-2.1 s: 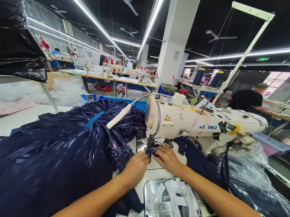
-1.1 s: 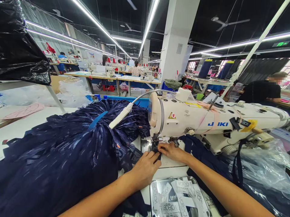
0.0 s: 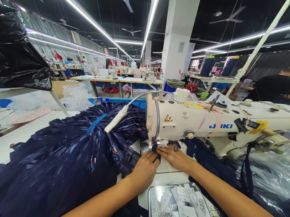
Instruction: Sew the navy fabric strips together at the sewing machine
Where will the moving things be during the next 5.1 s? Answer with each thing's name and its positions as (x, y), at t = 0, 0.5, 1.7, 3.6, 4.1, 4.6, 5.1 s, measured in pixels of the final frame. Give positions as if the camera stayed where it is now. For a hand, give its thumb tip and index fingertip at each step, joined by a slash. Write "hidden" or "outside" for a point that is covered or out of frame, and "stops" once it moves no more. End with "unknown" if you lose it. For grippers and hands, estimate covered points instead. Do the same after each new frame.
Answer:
navy fabric strip: (156, 155) (157, 151) (154, 150) stops
left hand: (154, 165)/(158, 163) (154, 160)/(158, 159) (145, 162)/(155, 157) (143, 151)/(146, 148) (144, 149)/(150, 146) (145, 147)/(151, 145) (145, 150)/(149, 148)
right hand: (165, 155)/(155, 152) (165, 153)/(155, 150) (161, 157)/(155, 156) (161, 147)/(159, 150) (158, 150)/(157, 150) (158, 150)/(157, 150) unknown

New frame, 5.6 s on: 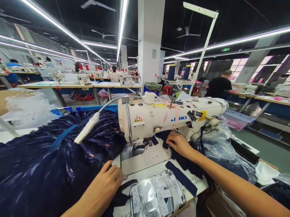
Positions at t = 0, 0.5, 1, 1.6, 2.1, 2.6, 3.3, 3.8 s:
navy fabric strip: (129, 184) (142, 160) (135, 151) (134, 158) (134, 160) (135, 159) (134, 158) (136, 155)
left hand: (114, 179)/(119, 183) (141, 161)/(138, 168) (131, 164)/(137, 166) (130, 174)/(139, 167) (131, 175)/(139, 171) (131, 177)/(138, 173) (131, 175)/(139, 170) (133, 169)/(140, 163)
right hand: (167, 142)/(166, 145) (170, 140)/(171, 143) (173, 154)/(173, 157) (149, 157)/(148, 160) (145, 157)/(144, 159) (140, 155)/(141, 159) (143, 159)/(138, 160) (146, 155)/(137, 154)

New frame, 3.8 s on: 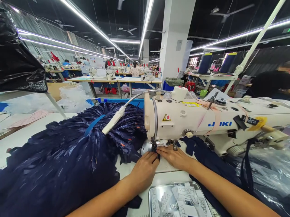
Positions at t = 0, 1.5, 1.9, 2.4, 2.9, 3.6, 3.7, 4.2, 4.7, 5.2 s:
navy fabric strip: (156, 153) (153, 148) stops
left hand: (152, 167)/(159, 163) (146, 157)/(155, 155) (147, 158)/(155, 156) (143, 159)/(154, 155) (144, 157)/(154, 154) (143, 150)/(145, 150) (141, 150)/(146, 147) (144, 147)/(149, 144) (144, 146)/(149, 144) (145, 144)/(150, 142)
right hand: (165, 154)/(156, 152) (160, 155)/(155, 153) stops

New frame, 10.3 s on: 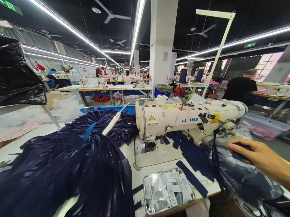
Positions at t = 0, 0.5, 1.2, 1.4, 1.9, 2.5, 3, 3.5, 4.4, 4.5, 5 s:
navy fabric strip: hidden hidden (133, 185) (141, 176) (149, 155) (149, 155) (149, 156) (149, 155) (149, 150) stops
handful of small navy fabric tabs: (241, 152) (167, 148) (167, 142) stops
right hand: (227, 145)/(225, 150) (167, 149)/(165, 147) (181, 153)/(175, 151) (162, 159)/(162, 161) (157, 153)/(155, 150) (156, 151)/(155, 155) (151, 153)/(151, 155) (152, 153)/(150, 155) (156, 151)/(149, 151) (157, 150)/(149, 150) (157, 148)/(148, 148)

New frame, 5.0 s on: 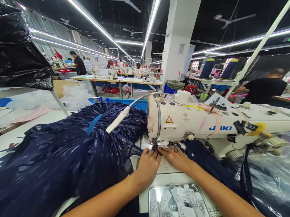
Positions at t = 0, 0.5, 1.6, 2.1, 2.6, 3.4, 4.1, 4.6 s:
left hand: (156, 159)/(159, 157) (148, 158)/(153, 159) (145, 163)/(155, 157) (142, 158)/(155, 154) (146, 151)/(147, 151) (145, 149)/(151, 146) (145, 148)/(149, 147) (127, 162)/(134, 160)
right hand: (165, 153)/(155, 151) (161, 158)/(156, 156) (161, 158)/(156, 157) (161, 158)/(156, 152) unknown

